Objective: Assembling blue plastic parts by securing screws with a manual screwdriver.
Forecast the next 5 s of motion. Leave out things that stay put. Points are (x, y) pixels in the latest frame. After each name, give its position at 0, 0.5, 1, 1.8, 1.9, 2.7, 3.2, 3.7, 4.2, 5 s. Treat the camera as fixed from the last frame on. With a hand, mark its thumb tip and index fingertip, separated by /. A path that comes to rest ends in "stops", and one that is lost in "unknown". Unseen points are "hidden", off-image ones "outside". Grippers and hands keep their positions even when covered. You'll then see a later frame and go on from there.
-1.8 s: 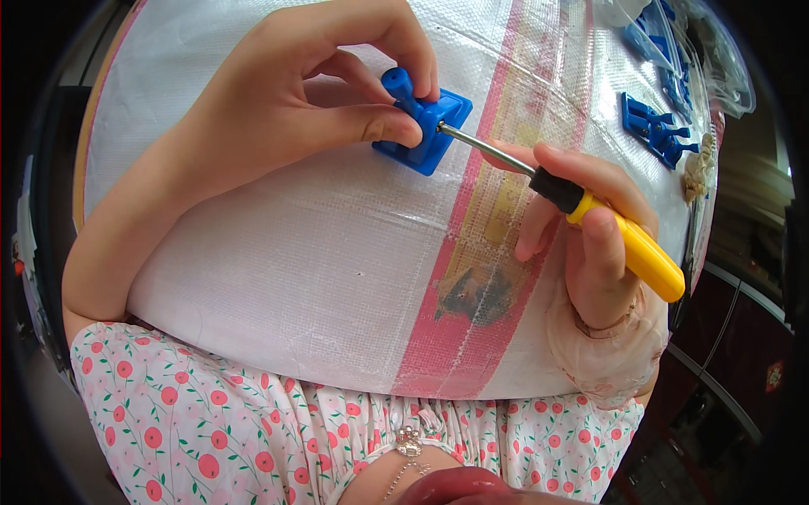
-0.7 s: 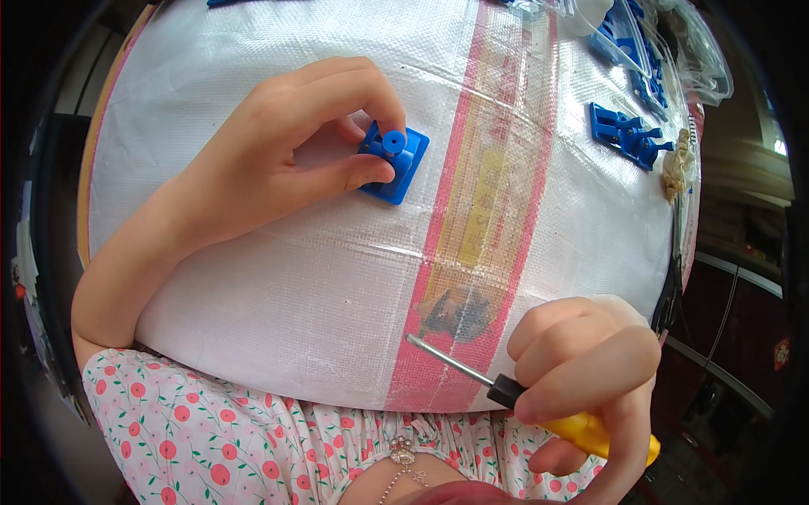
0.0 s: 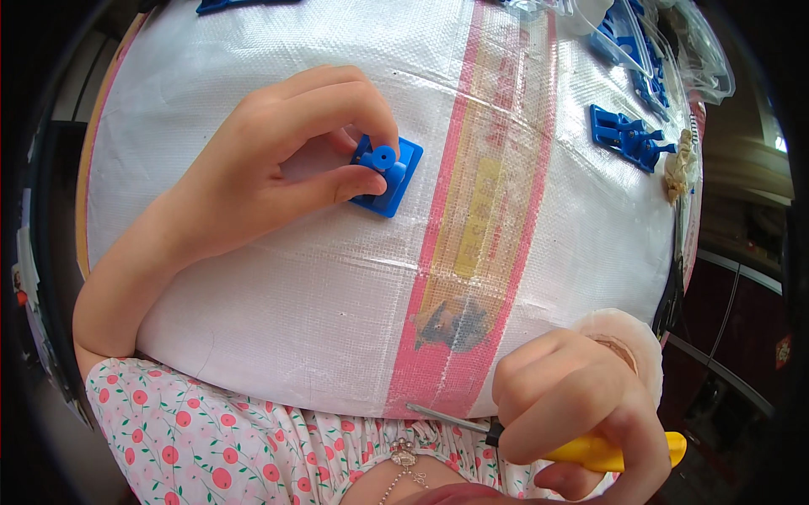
blue plastic base with lever: (386, 174) (387, 174) (390, 173) (391, 177) (391, 176) (393, 173) (394, 176) (397, 186) (401, 176) (395, 171)
yellow-handled screwdriver: (544, 443) (559, 447) (556, 446) (591, 237) (565, 199) (552, 213) (556, 231) (562, 231) (568, 231) (570, 226)
left hand: (374, 191)/(377, 164) (378, 190)/(380, 159) (368, 179)/(385, 161) (369, 183)/(375, 170) (370, 180)/(380, 168) (353, 167)/(375, 157) (355, 161)/(391, 104) (374, 159)/(390, 112) (379, 154)/(399, 95) (377, 190)/(419, 94)
right hand: (528, 461)/outside (534, 483)/outside (542, 476)/(498, 479) (672, 209)/(569, 206) (624, 181)/(546, 173) (576, 207)/(518, 179) (587, 251)/(531, 183) (599, 257)/(543, 183) (600, 254)/(542, 183) (595, 243)/(537, 183)

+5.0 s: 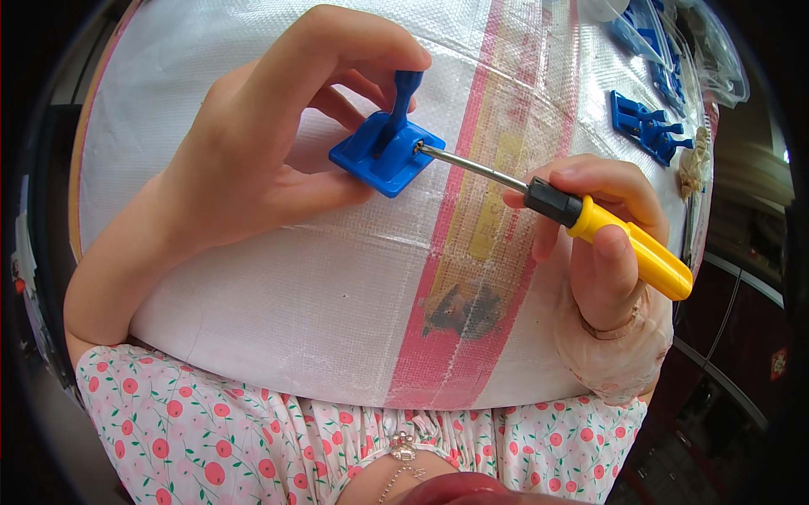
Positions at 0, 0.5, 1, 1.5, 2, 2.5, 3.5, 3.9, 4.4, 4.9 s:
blue plastic base with lever: (389, 149) (385, 148) (385, 156) (381, 141) (360, 167) (343, 173) (364, 143) (364, 141) (362, 143) (356, 109)
yellow-handled screwdriver: (582, 216) (568, 234) (584, 204) (571, 226) (551, 221) (531, 216) (502, 212) (537, 202) (598, 155) (572, 137)
small metal screw: (418, 146) (416, 147) (416, 155) (417, 146) (393, 158) (375, 166) (366, 156) hidden hidden hidden
left hand: (372, 170)/(415, 64) (371, 164)/(414, 66) (370, 176)/(412, 82) (381, 154)/(441, 63) (371, 179)/(401, 98) (352, 185)/(387, 122) (350, 188)/(360, 110) (343, 187)/(346, 106) (346, 187)/(349, 108) (340, 153)/(344, 72)
right hand: (609, 238)/(547, 167) (569, 281)/(528, 189) (618, 215)/(506, 146) (585, 263)/(494, 168) (581, 241)/(481, 169) (520, 233)/(464, 175) (478, 239)/(449, 180) (547, 176)/(487, 146) (520, 184)/(579, 78) (554, 166)/(599, 66)

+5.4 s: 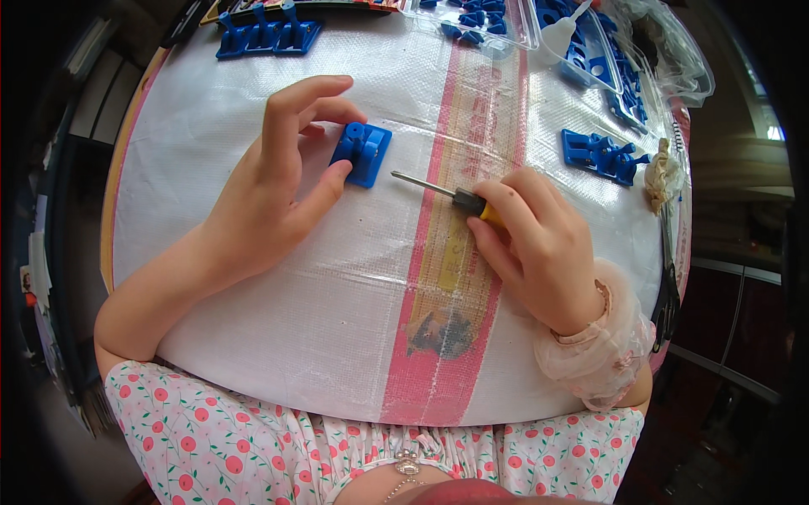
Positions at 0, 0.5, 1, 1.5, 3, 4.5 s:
blue plastic base with lever: (360, 154) (368, 174) (361, 181) (361, 188) (357, 183) (354, 182)
yellow-handled screwdriver: (484, 210) (485, 205) (481, 209) (481, 214) (476, 213) (470, 219)
left hand: (336, 167)/(346, 84) (348, 179)/(358, 161) (343, 186)/(347, 174) (344, 199)/(346, 178) (340, 194)/(348, 170) (338, 194)/(346, 166)
right hand: (484, 222)/(483, 192) (477, 217)/(482, 192) (475, 220)/(479, 195) (475, 228)/(479, 199) (477, 228)/(472, 193) (466, 241)/(485, 220)

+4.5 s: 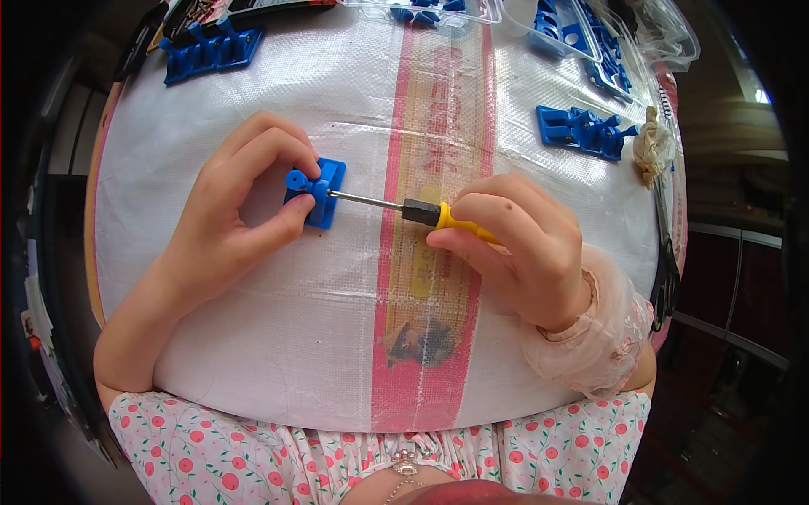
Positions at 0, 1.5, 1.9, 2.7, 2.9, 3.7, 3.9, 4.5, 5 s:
blue plastic base with lever: (315, 192) (321, 195) (328, 202) (322, 211) (324, 206) (320, 212) (318, 214) (315, 214) (333, 213)
yellow-handled screwdriver: (442, 216) (449, 216) (454, 223) (451, 232) (452, 226) (485, 175) (496, 159) (496, 168) (528, 168)
small metal screw: (330, 193) (340, 191) (345, 201) (343, 209) (342, 200) hidden hidden (327, 213) (374, 230)
left hand: (300, 206)/(304, 177) (298, 209)/(301, 190) (315, 217)/(312, 201) (313, 225)/(309, 203) (306, 217)/(305, 193) (300, 219)/(303, 200) (297, 221)/(303, 202) (298, 221)/(301, 202) (316, 218)/(320, 203)
right hand: (441, 240)/(458, 215) (443, 241)/(471, 228) (442, 247)/(473, 230) (436, 261)/(452, 233) (435, 252)/(454, 225) (477, 184)/(482, 159) (496, 160)/(494, 135) (517, 170)/(471, 143) (519, 194)/(510, 125)

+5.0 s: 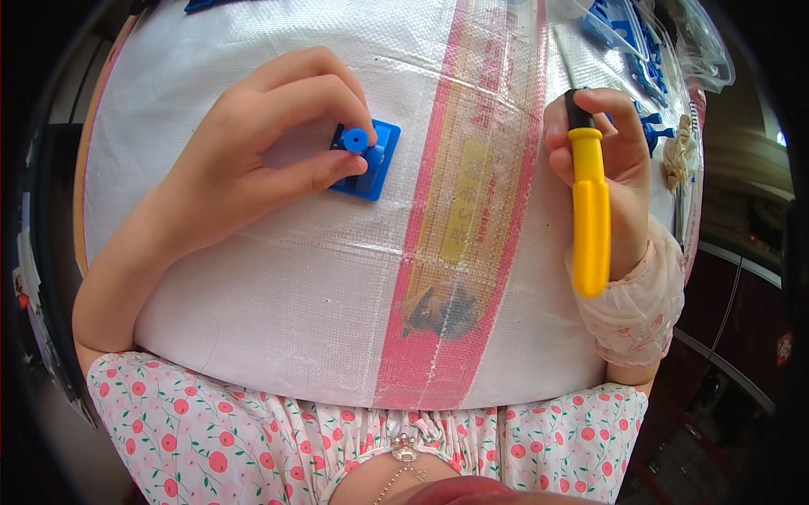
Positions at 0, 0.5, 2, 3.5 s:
blue plastic base with lever: (364, 159) (378, 165) (382, 171) (376, 164)
yellow-handled screwdriver: (584, 141) (579, 153) (575, 200) (542, 207)
small metal screw: (414, 179) (459, 205) (458, 198) (390, 162)
left hand: (343, 163)/(351, 146) (326, 179)/(370, 151) (326, 179)/(372, 162) (347, 191)/(362, 151)
right hand: (571, 166)/(572, 96) (552, 155)/(533, 151) (515, 208)/(515, 192) (512, 269)/(479, 185)

